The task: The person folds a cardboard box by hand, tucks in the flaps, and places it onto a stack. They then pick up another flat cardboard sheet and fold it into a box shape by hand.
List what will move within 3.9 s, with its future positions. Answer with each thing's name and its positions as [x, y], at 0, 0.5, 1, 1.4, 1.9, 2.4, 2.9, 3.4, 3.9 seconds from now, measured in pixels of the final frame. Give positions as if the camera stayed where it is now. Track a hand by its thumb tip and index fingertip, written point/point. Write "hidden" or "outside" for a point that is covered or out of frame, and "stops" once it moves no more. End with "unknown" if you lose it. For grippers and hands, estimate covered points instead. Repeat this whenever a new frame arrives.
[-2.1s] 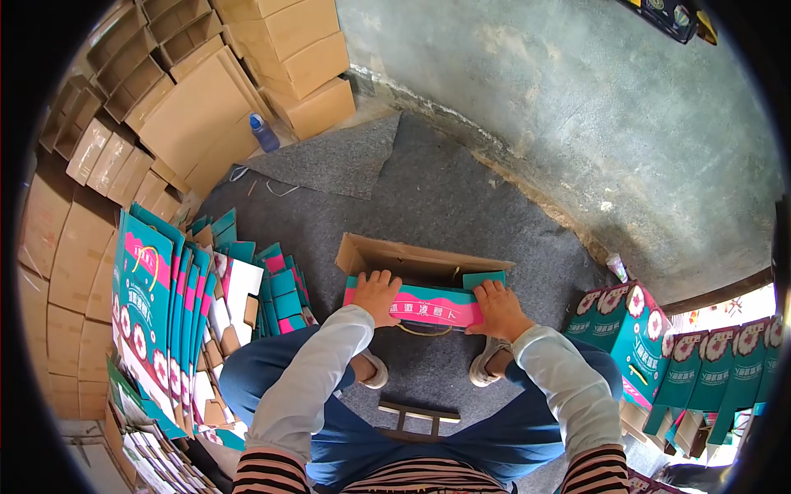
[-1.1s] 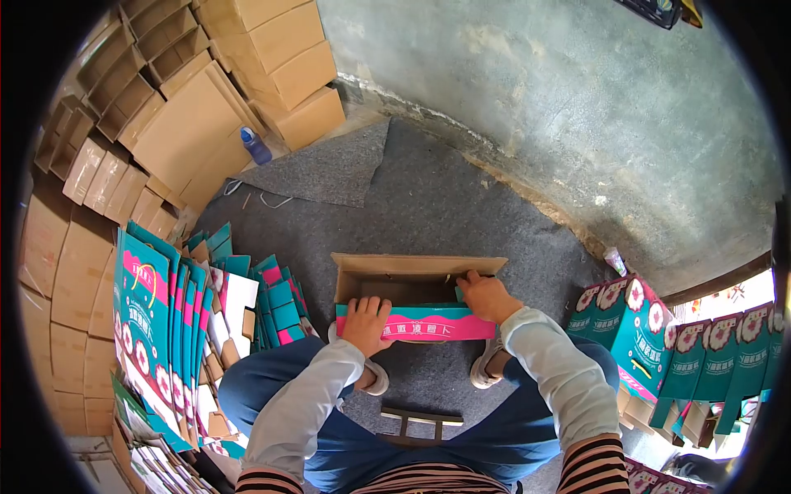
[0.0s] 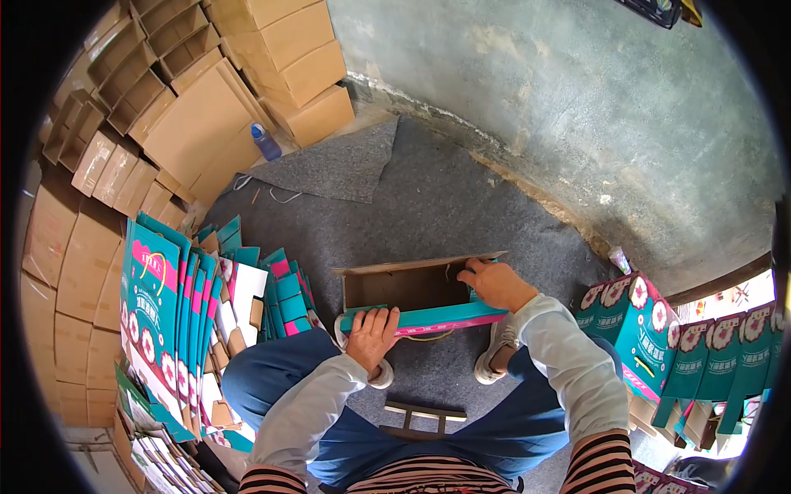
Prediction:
teal and pink cardboard gift box: [423, 298] [426, 276] [427, 273] [426, 273] [428, 280] [421, 270] [427, 271] [423, 270] [418, 273]
left hand: [396, 337]/[396, 310] [395, 320]/[395, 292] [391, 318]/[395, 293] [393, 311]/[395, 284] [401, 329]/[395, 313] [405, 311]/[392, 295] [403, 288]/[387, 264] [399, 286]/[379, 267] [380, 294]/[368, 264]
right hand: [473, 285]/[463, 277] [500, 252]/[491, 241] [521, 255]/[506, 232] [517, 262]/[505, 232] [507, 255]/[502, 238] [480, 270]/[481, 264] [481, 264]/[488, 252] [474, 277]/[481, 252] [471, 275]/[481, 261]

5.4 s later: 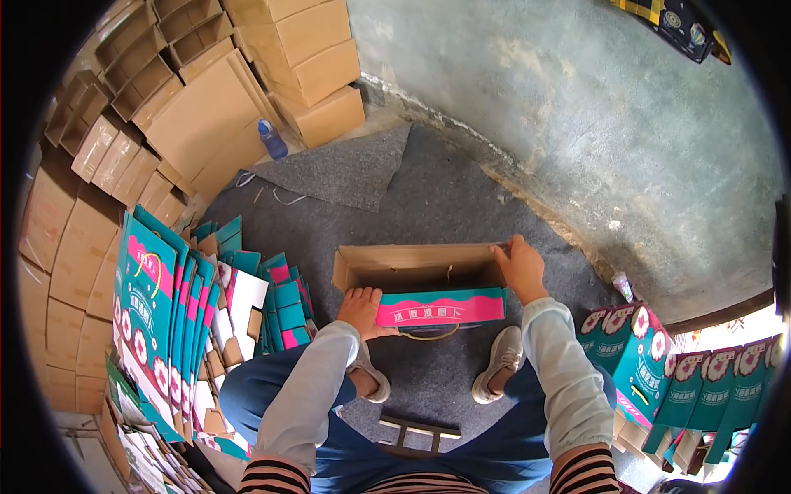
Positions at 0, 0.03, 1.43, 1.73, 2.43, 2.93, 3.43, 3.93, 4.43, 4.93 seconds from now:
teal and pink cardboard gift box: [428, 290] [427, 290] [424, 294] [424, 293] [425, 292] [425, 294] [426, 293] [428, 285] [630, 251] [669, 365]
left hand: [393, 335]/[377, 296] [393, 335]/[377, 296] [391, 338]/[378, 298] [392, 335]/[377, 295] [374, 297]/[374, 279] [383, 294]/[385, 279] [359, 289]/[344, 277] [350, 282]/[345, 280] [553, 250]/[551, 220] [637, 369]/[648, 332]
right hand: [494, 250]/[510, 250] [493, 249]/[509, 251] [473, 283]/[481, 264] [473, 282]/[480, 261] [470, 284]/[477, 257] [470, 286]/[476, 259] [515, 260]/[517, 260] [488, 254]/[496, 257] [677, 307]/[676, 301] [663, 439]/[661, 432]

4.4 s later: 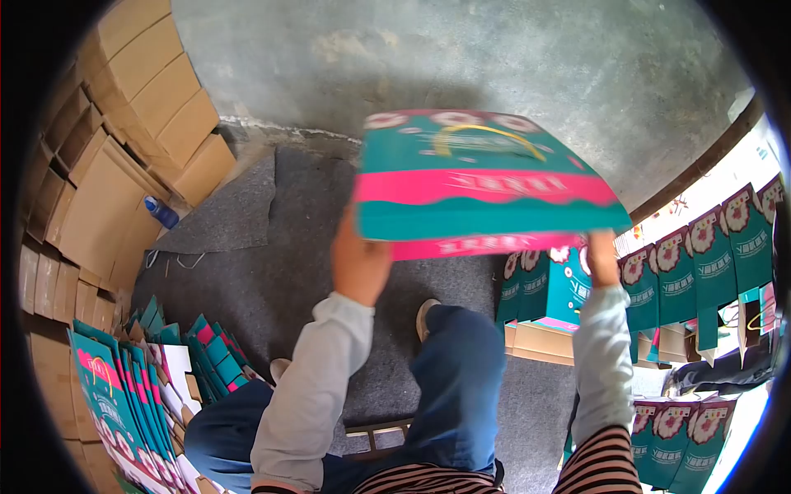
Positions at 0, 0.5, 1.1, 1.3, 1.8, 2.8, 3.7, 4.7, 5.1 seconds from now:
teal and pink cardboard gift box: [480, 185] [606, 276] [605, 285] [602, 287] [583, 335] stops
teal and pink cardboard gift box: [105, 414] [105, 414] [105, 414] [105, 414] [105, 414] [111, 427] [158, 460] [208, 362] [250, 374]
left hand: [381, 221]/[372, 193] [559, 297]/[555, 256] [562, 320]/[565, 280] [557, 315]/[564, 284] [191, 433]/[171, 420] [142, 427]/[126, 423] [201, 486]/[158, 487] [170, 442]/[164, 422] [231, 371]/[236, 348]
right hand: [578, 218]/[576, 213] [639, 344]/[634, 339] [636, 352]/[634, 346] [592, 374]/[592, 367] [502, 330]/[493, 323] [448, 318]/[438, 309] [224, 384]/[218, 368] [374, 350]/[352, 345] [372, 361]/[372, 359]

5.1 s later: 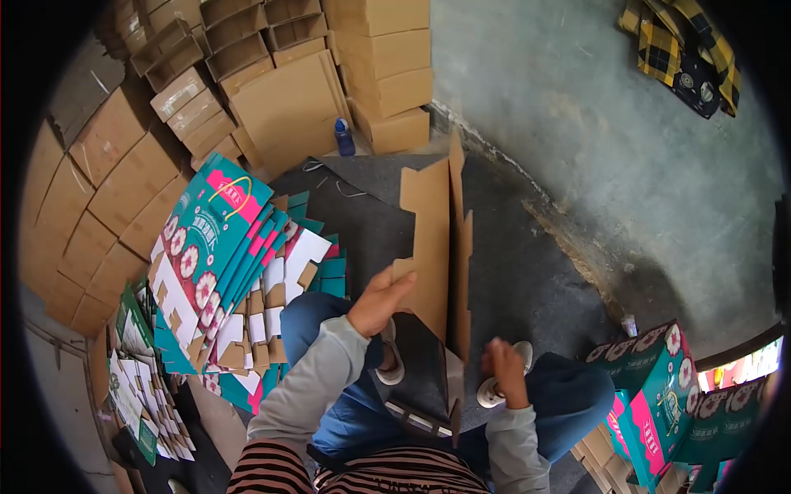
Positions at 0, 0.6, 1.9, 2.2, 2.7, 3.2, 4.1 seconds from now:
teal and pink cardboard gift box: [435, 284] [476, 305] [477, 292] [466, 284] stops
left hand: [413, 274]/[420, 264] [452, 293]/[456, 287] [433, 308]/[436, 296] [427, 295]/[430, 281] [421, 341]/[448, 327] [410, 310]/[391, 270] [445, 334]/[456, 307]
right hand: [496, 341]/[486, 345] [496, 302]/[502, 294] [509, 265]/[518, 237] [484, 268]/[497, 246] [457, 294]/[479, 263] [444, 294]/[471, 264] [479, 273]/[492, 251]

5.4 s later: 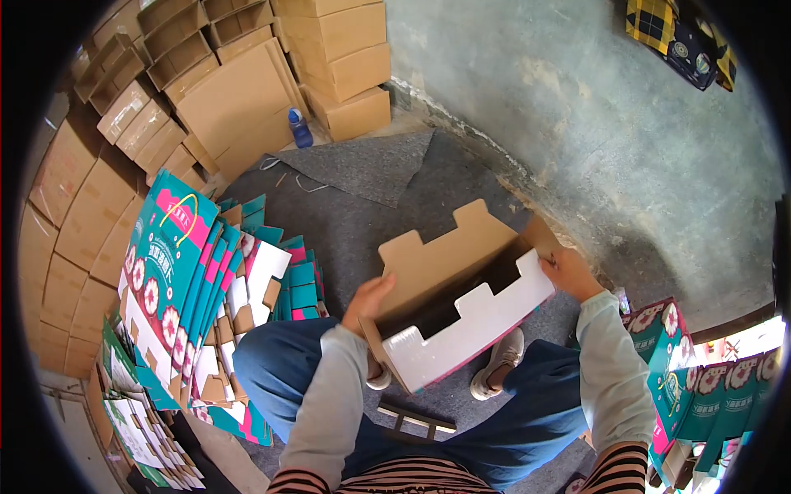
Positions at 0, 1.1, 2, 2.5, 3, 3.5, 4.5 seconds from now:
teal and pink cardboard gift box: [457, 294] [454, 286] [475, 288] [473, 284] [472, 288] [473, 299] [468, 313]
left hand: [391, 275]/[402, 279] [387, 272]/[373, 253] [386, 280]/[382, 247] [439, 299]/[414, 265] [432, 298]/[416, 269] [427, 296]/[410, 274] [397, 346]/[391, 347]
right hand: [541, 262]/[552, 265] [544, 290]/[542, 251] [539, 272]/[547, 251] [531, 274]/[539, 244] [524, 276]/[537, 241] [529, 283]/[528, 261] [507, 313]/[514, 272]

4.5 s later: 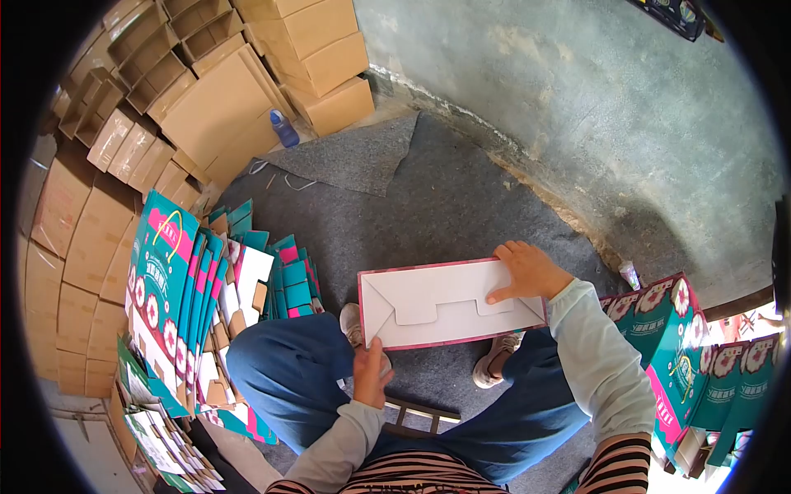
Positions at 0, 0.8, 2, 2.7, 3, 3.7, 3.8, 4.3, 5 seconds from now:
teal and pink cardboard gift box: [451, 303] [439, 286] [455, 293] [454, 292] [450, 297] [456, 303] [461, 311] [435, 246] [451, 282]
left hand: [378, 341]/[377, 342] [430, 295]/[398, 254] [453, 340]/[433, 302] [453, 342]/[436, 310] [445, 345]/[423, 311] [356, 294]/[390, 297] [357, 297]/[388, 299] [303, 278]/[336, 262] [369, 304]/[363, 293]
right hand: [493, 301]/[499, 255] [459, 305]/[475, 311] [500, 320]/[486, 274] [500, 326]/[489, 293] [504, 317]/[502, 287] [541, 242]/[523, 257] [534, 252]/[521, 262] [565, 231]/[546, 235] [519, 269]/[512, 261]

